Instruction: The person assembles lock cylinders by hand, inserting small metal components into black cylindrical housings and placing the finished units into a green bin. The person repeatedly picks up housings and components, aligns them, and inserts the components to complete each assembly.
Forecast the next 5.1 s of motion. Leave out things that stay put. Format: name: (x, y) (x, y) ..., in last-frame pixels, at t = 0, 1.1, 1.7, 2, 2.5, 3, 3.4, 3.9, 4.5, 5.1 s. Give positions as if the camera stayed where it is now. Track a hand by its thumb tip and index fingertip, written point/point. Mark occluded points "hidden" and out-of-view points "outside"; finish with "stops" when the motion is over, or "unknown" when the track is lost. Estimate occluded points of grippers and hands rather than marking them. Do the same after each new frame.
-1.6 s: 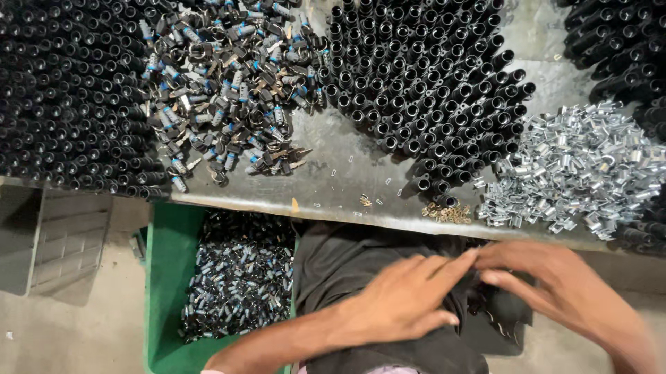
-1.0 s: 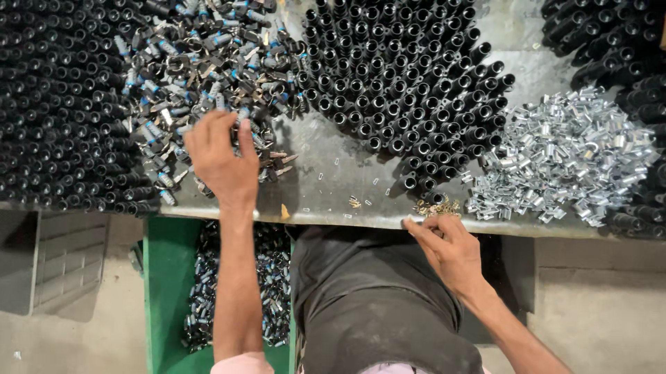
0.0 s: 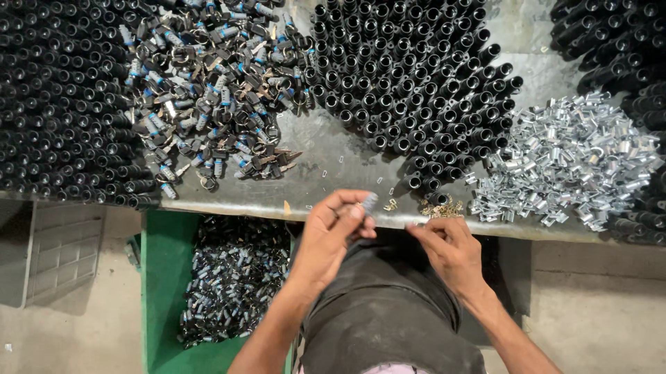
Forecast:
grey lock core with keys: (368, 203) (393, 218) (405, 220) (418, 228) (438, 237) (446, 218) (407, 222) (393, 227) (383, 236) (469, 265)
black cylindrical lock housing: (414, 183) (414, 183) (414, 183) (414, 183) (414, 183) (405, 195) (387, 220) (372, 231) (366, 237) (469, 284)
left hand: (358, 210)/(367, 200) (383, 222)/(394, 216) (397, 226)/(404, 219) (406, 234)/(412, 229) (428, 245)/(427, 241) (412, 199)/(407, 189) (397, 223)/(394, 199) (384, 232)/(389, 205) (371, 233)/(382, 220) (404, 281)/(404, 256)
right hand: (416, 236)/(409, 224) (412, 221)/(412, 210) (417, 227)/(426, 222) (426, 232)/(432, 217) (442, 240)/(439, 229) (451, 222)/(439, 206) (419, 230)/(414, 217) (410, 237)/(405, 225) (384, 247)/(386, 235) (472, 278)/(466, 245)

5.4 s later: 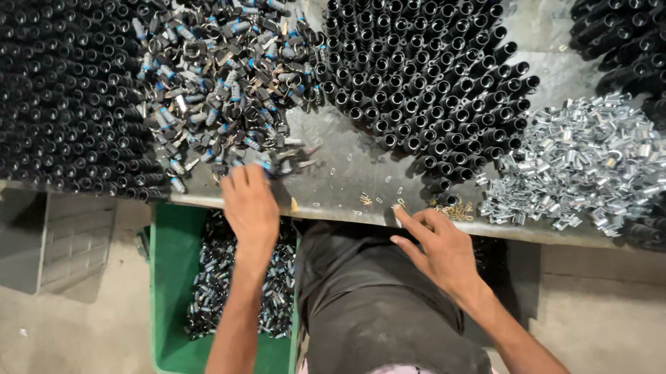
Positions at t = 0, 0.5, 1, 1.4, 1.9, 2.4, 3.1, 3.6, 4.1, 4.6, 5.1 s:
grey lock core with keys: hidden (310, 201) (374, 212) (391, 217) (417, 211) (426, 201) (440, 225) hidden hidden hidden hidden
black cylindrical lock housing: hidden hidden hidden hidden hidden (397, 196) (427, 228) hidden hidden hidden hidden
grey lock core with keys: hidden (276, 158) (276, 158) (276, 158) (276, 158) (276, 158) (276, 158) (271, 164) (301, 178) (363, 208) (381, 216)
left hand: (265, 178)/(258, 170) (314, 199)/(317, 198) (371, 217)/(376, 207) (386, 220)/(395, 212) (405, 211)/(401, 212) (406, 202)/(406, 179) (420, 247)/(432, 224) (272, 170)/(266, 157) (289, 173)/(301, 172) (356, 209)/(366, 206) (371, 217)/(381, 214)
right hand: (394, 242)/(395, 207) (412, 231)/(417, 220) (412, 214)/(413, 210) (407, 218)/(410, 211) (422, 215)/(413, 202) (431, 213)/(423, 186) (430, 240)/(448, 227) (393, 231)/(392, 206) (403, 215)/(409, 211) (402, 237)/(404, 215) (402, 219)/(404, 211)

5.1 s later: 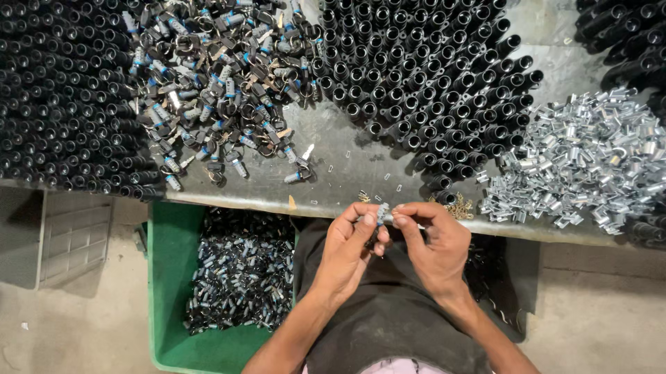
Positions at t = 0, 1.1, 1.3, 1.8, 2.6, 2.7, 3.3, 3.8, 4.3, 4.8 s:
grey lock core with keys: (382, 215) (429, 207) (418, 196) (407, 219) (479, 269) (486, 265) hidden hidden hidden hidden
black cylindrical lock housing: (375, 130) (375, 128) (388, 184) (396, 221) (483, 290) (481, 288) hidden hidden hidden hidden
grey lock core with keys: (295, 177) (295, 177) (295, 177) (295, 177) (295, 177) (299, 174) (307, 190) (350, 204) (379, 214) (397, 211)
left hand: (372, 216)/(381, 213) (388, 134)/(378, 131) (393, 191)/(386, 172) (391, 223)/(404, 210) (341, 207)/(326, 181) (308, 193)/(293, 175) (299, 184)/(306, 181) (348, 205)/(362, 199) (366, 211)/(379, 209) (386, 208)/(396, 207)
right hand: (403, 218)/(405, 210) (436, 197)/(425, 192) (423, 209)/(416, 185) (405, 224)/(413, 223) (490, 268)/(491, 283) (504, 268)/(490, 275) (408, 220)/(403, 201) (391, 229)/(389, 210) (392, 217)/(397, 209) (408, 217)/(418, 210)

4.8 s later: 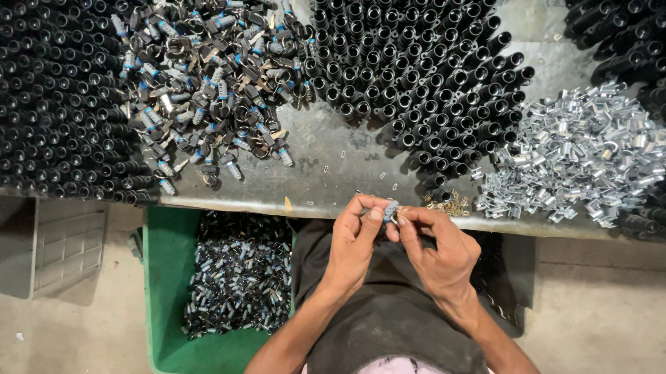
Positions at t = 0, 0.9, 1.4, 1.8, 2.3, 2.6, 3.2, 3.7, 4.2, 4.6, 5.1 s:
grey lock core with keys: (390, 212) (456, 213) (406, 217) (386, 222) (439, 231) hidden hidden hidden hidden hidden hidden
black cylindrical lock housing: hidden (407, 146) (380, 217) (372, 225) (427, 232) hidden hidden hidden hidden hidden hidden
grey lock core with keys: (284, 156) (284, 156) (284, 156) (284, 156) (284, 156) (277, 151) (383, 204) (415, 214) (525, 210) (465, 209) (482, 227)
left hand: (380, 210)/(391, 208) (408, 157)/(405, 151) (390, 221)/(394, 193) (368, 228)/(387, 211) (420, 255)/(431, 220) (285, 165)/(288, 151) (373, 206)/(383, 200) (405, 222)/(410, 211) (446, 206)/(450, 197) (418, 209)/(419, 192) (453, 232)/(460, 208)
right hand: (403, 218)/(412, 210) (452, 205)/(442, 195) (416, 227)/(412, 215) (389, 239)/(386, 226) (430, 248)/(449, 232) (408, 257)/(406, 223) (406, 215)/(406, 206) (428, 223)/(439, 214) (530, 212)/(519, 211) (476, 211)/(453, 192) (478, 226)/(472, 222)

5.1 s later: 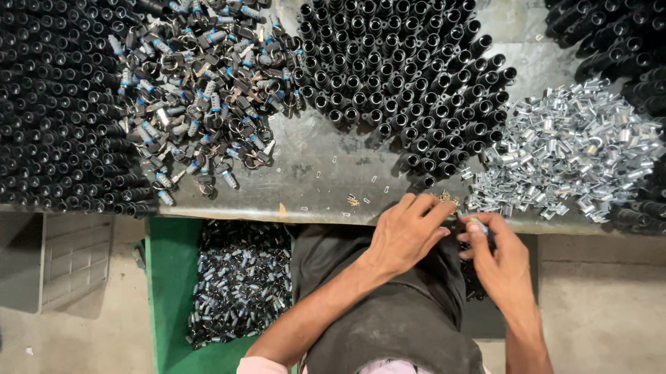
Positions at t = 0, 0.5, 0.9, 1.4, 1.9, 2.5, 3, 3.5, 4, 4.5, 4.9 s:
grey lock core with keys: (476, 225) (467, 212) (451, 202) (427, 209) (409, 204) (394, 214) (426, 218) hidden hidden hidden hidden
black cylindrical lock housing: hidden hidden hidden hidden hidden hidden hidden hidden hidden (392, 246) (381, 235)
black cylindrical lock housing: (428, 182) (428, 182) (421, 185) (405, 203) (388, 200) (382, 210) (413, 218) hidden hidden hidden hidden
small silver metal clip: hidden hidden hidden hidden hidden hidden hidden (464, 210) (462, 207) (418, 240) (395, 235)
left hand: (446, 232)/(451, 207) (408, 209)/(413, 195) (428, 189)/(427, 178) (413, 213)/(411, 192) (392, 211)/(395, 190) (383, 207)/(402, 197) (408, 240)/(419, 187) (401, 238)/(404, 213) (388, 242)/(393, 235) (399, 263)/(402, 244) (383, 250)/(392, 221)
right hand: (473, 225)/(466, 221) (468, 221)/(459, 204) (456, 212)/(449, 191) (437, 217)/(433, 205) (415, 213)/(414, 199) (407, 219)/(405, 209) (426, 213)/(429, 214) (479, 221)/(478, 208) (466, 215)/(471, 206) (428, 241)/(424, 232) (405, 239)/(400, 231)

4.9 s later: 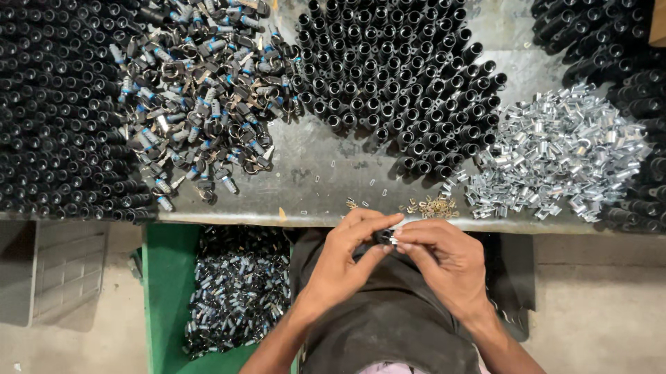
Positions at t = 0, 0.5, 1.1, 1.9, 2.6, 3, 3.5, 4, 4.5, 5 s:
black cylindrical lock housing: (383, 237) (369, 216) (354, 185) (354, 185) (354, 185) (354, 185) (354, 185) (367, 207) (373, 224) (472, 291)
grey lock core with keys: hidden hidden hidden hidden (329, 209) (364, 216) (401, 233) (390, 210) (384, 225) (478, 265)
small silver metal clip: (395, 238) (374, 214) hidden hidden hidden hidden hidden hidden hidden hidden
left hand: (384, 253)/(392, 224) (373, 229)/(369, 208) (266, 118)/(274, 113) (260, 116)/(269, 109) (328, 204)/(339, 201) (352, 216)/(362, 213) (379, 222)/(373, 211) (373, 217)/(375, 201) (365, 231)/(384, 220) (288, 185)/(300, 167)
right hand: (406, 242)/(401, 234) (417, 240)/(422, 211) (398, 238)/(402, 233) (392, 240)/(394, 236) (375, 223)/(377, 216) (375, 219)/(382, 214) (406, 228)/(394, 224) (392, 222)/(387, 200) (380, 229)/(387, 224) (487, 237)/(467, 253)

